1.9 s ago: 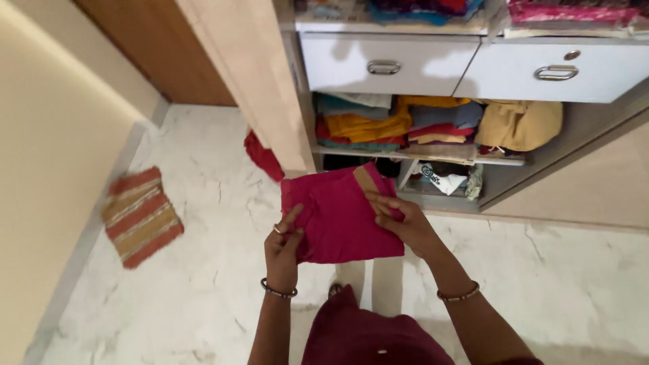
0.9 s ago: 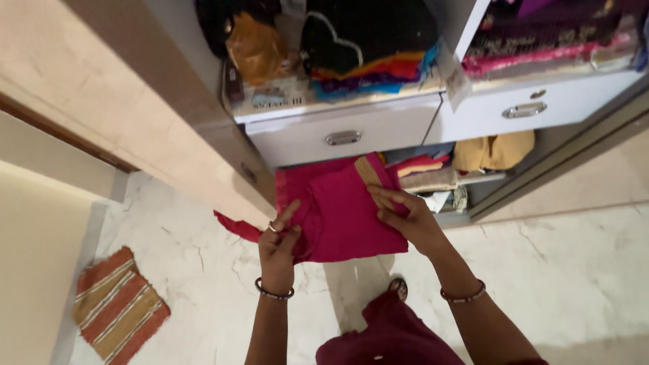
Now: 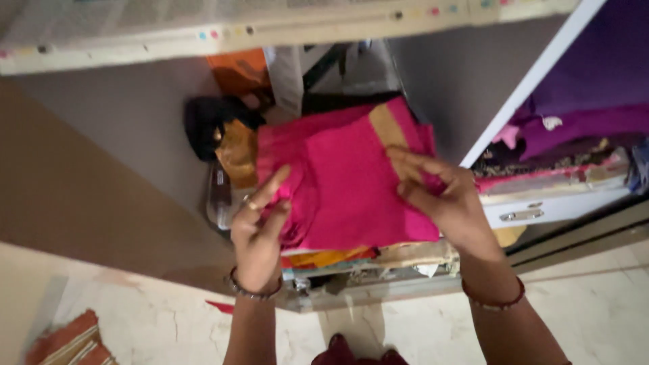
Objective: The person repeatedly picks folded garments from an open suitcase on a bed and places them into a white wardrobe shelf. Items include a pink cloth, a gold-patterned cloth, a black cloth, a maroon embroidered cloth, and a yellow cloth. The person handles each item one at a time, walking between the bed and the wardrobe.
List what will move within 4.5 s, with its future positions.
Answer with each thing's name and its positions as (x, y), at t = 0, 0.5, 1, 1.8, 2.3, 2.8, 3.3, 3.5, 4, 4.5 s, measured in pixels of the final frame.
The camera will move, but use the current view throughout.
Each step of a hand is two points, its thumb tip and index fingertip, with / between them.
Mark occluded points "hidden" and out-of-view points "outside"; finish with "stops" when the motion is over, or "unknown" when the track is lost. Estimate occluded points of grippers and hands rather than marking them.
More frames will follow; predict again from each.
pink folded cloth with gold trim: (347, 177) (355, 114) (345, 97) (354, 114) (348, 127) (354, 150) stops
left hand: (286, 209)/(282, 172) (338, 139)/(313, 107) (329, 102)/(310, 75) (346, 111)/(338, 92) (347, 128)/(321, 104) (363, 186)/(342, 146) (368, 242)/(347, 192) (365, 263)/(343, 216) (344, 346)/(301, 319) outside
right hand: (404, 189)/(396, 153) (396, 118)/(383, 91) (388, 87)/(386, 56) (353, 108)/(353, 86) (369, 114)/(393, 85) (374, 184)/(407, 139) (369, 243)/(396, 200) (369, 263)/(383, 219) (344, 354)/(327, 309) outside

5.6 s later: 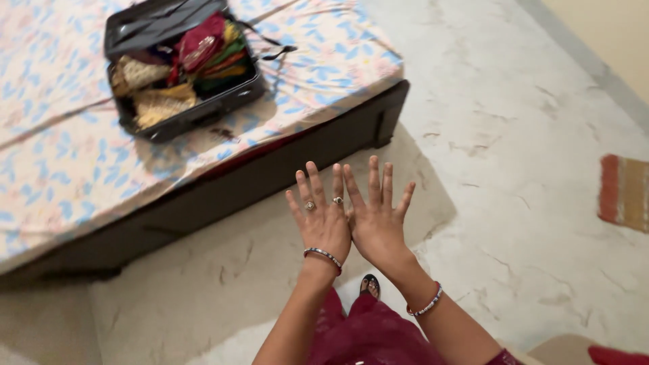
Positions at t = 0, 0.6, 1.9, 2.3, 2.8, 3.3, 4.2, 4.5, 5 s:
golden-yellow cloth with embroidered border: (164, 104) (164, 104) (164, 104) (164, 104) (157, 109) (151, 108) (166, 109) (171, 108) (161, 105)
left hand: (350, 212)/(336, 166) (295, 191)/(269, 155) (188, 141)/(173, 117) (182, 139)/(174, 122) (185, 138)/(176, 121) (184, 134)/(177, 123) (167, 134)/(156, 131) (155, 123)/(166, 136) (145, 118)/(163, 126)
right hand: (348, 211)/(348, 168) (296, 195)/(278, 155) (193, 138)/(178, 115) (190, 141)/(185, 119) (187, 140)/(196, 112) (189, 135)/(200, 105) (188, 118)/(194, 117) (194, 110)/(194, 114) (192, 111)/(190, 113)

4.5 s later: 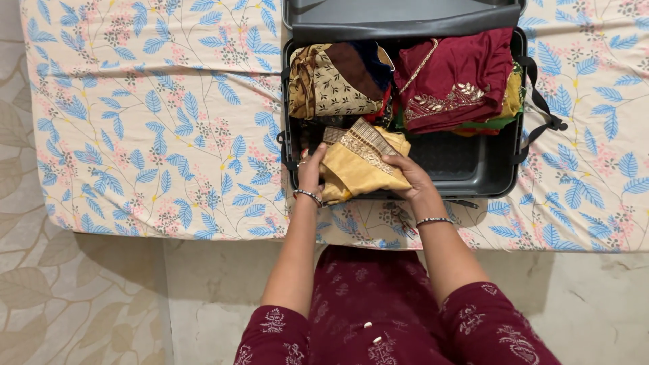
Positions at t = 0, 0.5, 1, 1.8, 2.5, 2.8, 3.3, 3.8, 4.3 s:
golden-yellow cloth with embroidered border: (363, 162) (358, 171) (344, 175) (334, 217) (402, 242) (447, 253) (520, 301) outside outside
left hand: (323, 147)/(324, 152) (319, 151)/(331, 154) (322, 176)/(294, 134) (309, 221)/(303, 184) (353, 234)/(361, 185) (385, 226)/(407, 180) (451, 234)/(490, 211) (524, 315)/(566, 317) outside
right hand: (384, 157)/(376, 148) (383, 164)/(374, 152) (375, 173)/(367, 141) (381, 199)/(361, 158) (437, 229)/(437, 177) (470, 247)/(485, 196) (508, 306)/(551, 270) outside outside

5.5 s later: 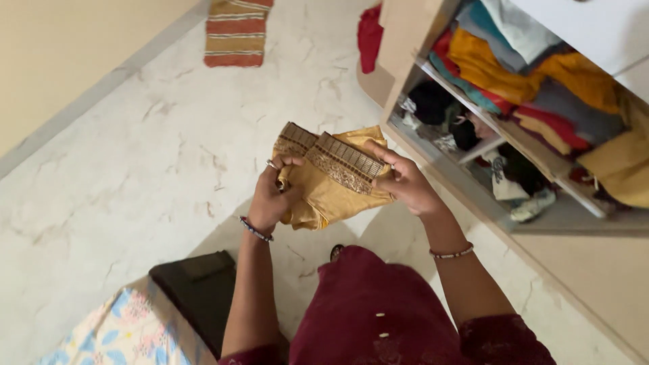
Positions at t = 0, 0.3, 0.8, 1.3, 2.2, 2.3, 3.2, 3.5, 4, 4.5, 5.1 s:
golden-yellow cloth with embroidered border: (333, 175) (352, 169) (419, 127) (508, 72) outside outside outside outside outside outside outside
left hand: (299, 190)/(299, 164) (317, 180)/(323, 155) (377, 137)/(385, 111) (447, 86)/(466, 58) outside outside outside outside outside outside outside
right hand: (373, 186)/(365, 145) (395, 186)/(395, 144) (451, 151)/(460, 109) (532, 112)/(553, 64) outside outside outside outside outside outside outside

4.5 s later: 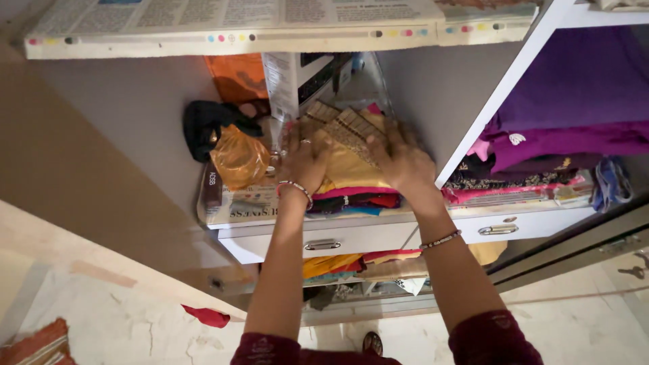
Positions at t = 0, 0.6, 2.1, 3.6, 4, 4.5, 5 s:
left hand: (329, 144)/(306, 122) (295, 192)/(276, 176) outside unknown
right hand: (375, 141)/(389, 122) (380, 193)/(416, 151) outside unknown

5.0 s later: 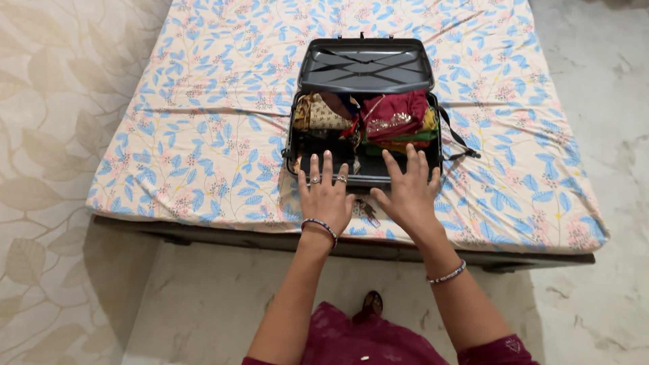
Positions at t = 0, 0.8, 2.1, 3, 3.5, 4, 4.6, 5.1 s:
black cloth with gold trim: (324, 151) (324, 151) (316, 125) (316, 124) (319, 129) stops
left hand: (352, 197)/(344, 164) (341, 143)/(336, 116) (319, 149)/(311, 136) (320, 149)/(313, 138) (316, 145)/(312, 137) (306, 138)/(304, 134) stops
right hand: (374, 193)/(386, 151) (361, 145)/(374, 115) (329, 146)/(334, 136) (333, 139)/(342, 129) (328, 144)/(336, 138) (318, 156)/(326, 144) (316, 152)/(330, 135) (317, 154)/(330, 140)

